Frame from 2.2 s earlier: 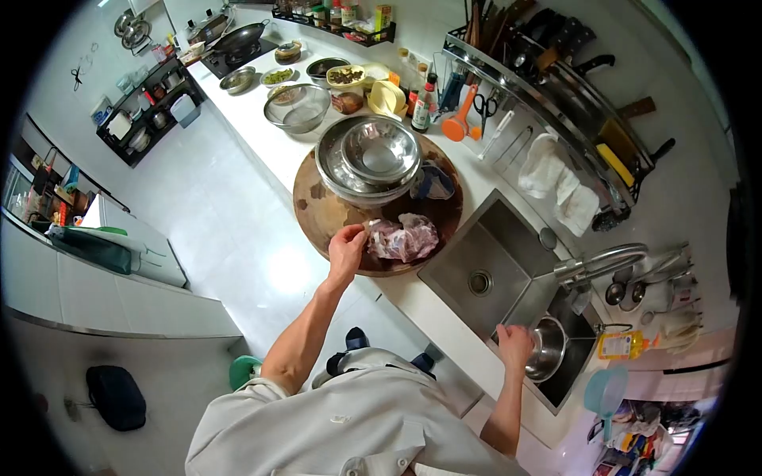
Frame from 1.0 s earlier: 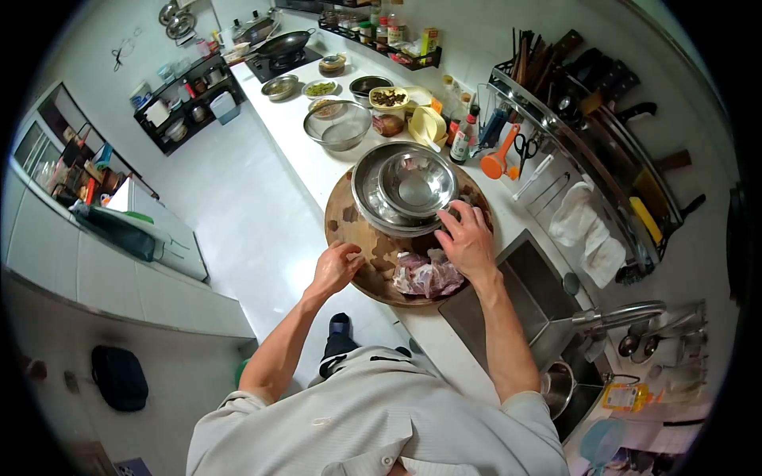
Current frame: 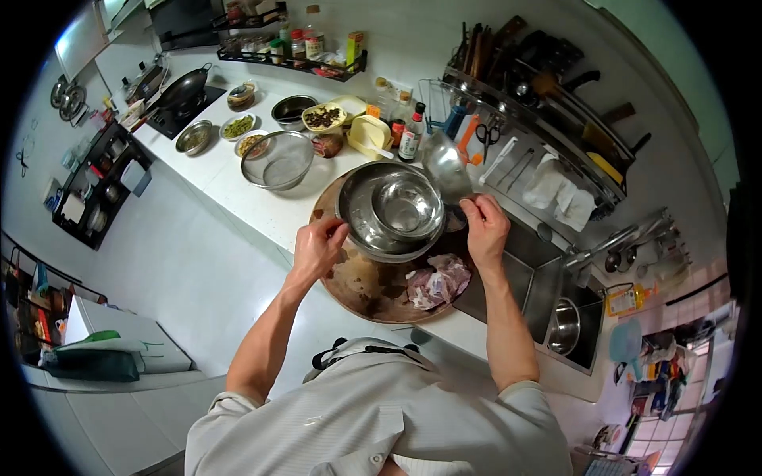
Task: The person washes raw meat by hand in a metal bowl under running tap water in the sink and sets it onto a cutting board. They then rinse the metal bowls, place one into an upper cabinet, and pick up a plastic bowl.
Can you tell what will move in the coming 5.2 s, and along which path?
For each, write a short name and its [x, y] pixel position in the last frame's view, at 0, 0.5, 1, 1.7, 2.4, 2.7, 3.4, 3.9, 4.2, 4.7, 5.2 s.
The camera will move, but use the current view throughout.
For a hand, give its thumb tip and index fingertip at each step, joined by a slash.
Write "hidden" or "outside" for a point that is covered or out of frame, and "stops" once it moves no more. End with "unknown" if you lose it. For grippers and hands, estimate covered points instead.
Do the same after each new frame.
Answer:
small steel bowl: [445, 167] [541, 241] [564, 264] [574, 254] [496, 232] [480, 209] [458, 204] [480, 185] [501, 180] [623, 122] hidden
second small steel bowl: [407, 206] [429, 203] [568, 214] [552, 234] [511, 240] [491, 218] [454, 209] [484, 191] [517, 185] [644, 134] hidden
left hand: [346, 226]/[343, 226] [388, 201]/[381, 216] [516, 191]/[528, 165] [515, 213]/[516, 204] [474, 231]/[475, 227] [451, 214]/[454, 210] [417, 202]/[424, 199] [441, 178]/[447, 182] [461, 165]/[466, 175] [545, 85]/[552, 106] [499, 132]/[498, 136]
right hand: [466, 204]/[470, 205] [553, 259]/[550, 261] [567, 282]/[566, 284] [571, 292]/[576, 290] [572, 244]/[576, 226] [640, 65]/[650, 49] unknown

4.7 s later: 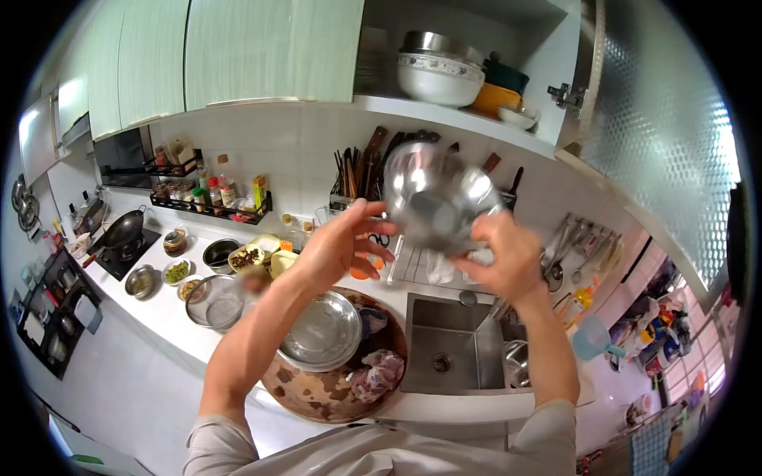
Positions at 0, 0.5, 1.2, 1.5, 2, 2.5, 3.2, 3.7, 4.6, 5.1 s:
small steel bowl: [441, 196] [478, 12] hidden hidden hidden hidden hidden hidden hidden hidden
second small steel bowl: [441, 203] [477, 18] hidden hidden hidden hidden hidden hidden hidden hidden
wide shallow steel dish: [318, 330] [318, 330] [315, 328] [318, 326] [324, 303] [453, 264] [452, 294] [423, 308] [467, 356] [495, 331]
pale green cabinet door: [661, 137] [661, 137] [661, 137] [661, 137] [661, 137] [661, 137] [661, 137] [661, 137] [494, 78] [530, 63]
left hand: [364, 208]/[386, 213] [354, 249]/[358, 250] [273, 308]/[276, 310] [267, 329]/[263, 330] [282, 316]/[277, 319] [402, 283]/[401, 270] [411, 309]/[415, 288] [401, 318]/[402, 318] [445, 369]/[445, 371] [489, 336]/[491, 345]
right hand: [456, 254]/[480, 231] [485, 32]/[506, 28] [429, 92]/[432, 69] [357, 326]/[370, 318] [366, 311]/[373, 318] [482, 276]/[480, 285] [480, 286]/[478, 284] [468, 337]/[474, 324] [503, 167]/[510, 131] [516, 391]/[520, 356]

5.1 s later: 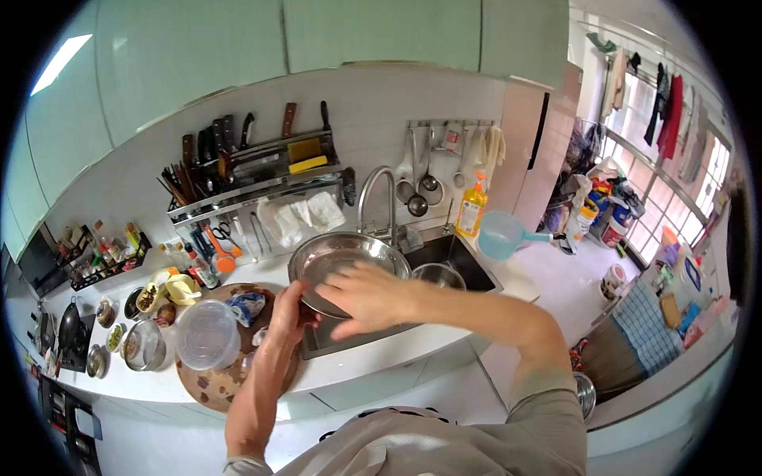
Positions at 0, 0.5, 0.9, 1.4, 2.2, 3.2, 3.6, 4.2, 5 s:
wide shallow steel dish: [348, 269] [504, 235] [525, 218] [546, 161] hidden outside outside outside hidden
second pale green cabinet door: [383, 33] [383, 33] [382, 21] outside [150, 61] stops
left hand: [302, 279]/[316, 287] [437, 143]/[437, 121] [439, 80]/[435, 60] [350, 58]/[328, 57] [442, 31]/[427, 21] [391, 51]/[373, 37] [385, 55]/[372, 43] [384, 54]/[371, 41] [385, 101]/[381, 93]
right hand: [336, 330]/[325, 290] [527, 240]/[521, 237] [535, 239]/[533, 232] [563, 208]/[571, 191] unknown

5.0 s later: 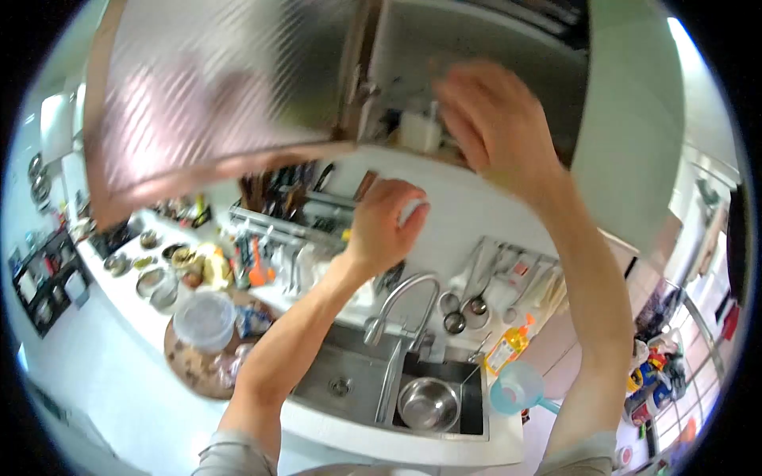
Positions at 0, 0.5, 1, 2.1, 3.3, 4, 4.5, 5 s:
translucent plastic bowl: [205, 321] [205, 321] [203, 321] [289, 294] [383, 329] [366, 356] [297, 348] [264, 361]
second pale green cabinet door: [226, 89] [226, 89] [226, 89] [226, 89] [226, 89] [226, 89] [252, 99] [364, 76]
left hand: [415, 220]/[415, 210] [210, 379]/[216, 391] [194, 334]/[198, 343] [258, 321]/[252, 321] [324, 343]/[325, 337] [316, 359]/[321, 334] [262, 362]/[269, 357] [234, 372]/[242, 369]
right hand: [453, 137]/[447, 110] [423, 423]/[425, 421] [395, 441]/[396, 436] [375, 370]/[383, 348] [426, 349]/[432, 331] [413, 349]/[420, 335] [228, 223]/[216, 151] [251, 177]/[232, 138]

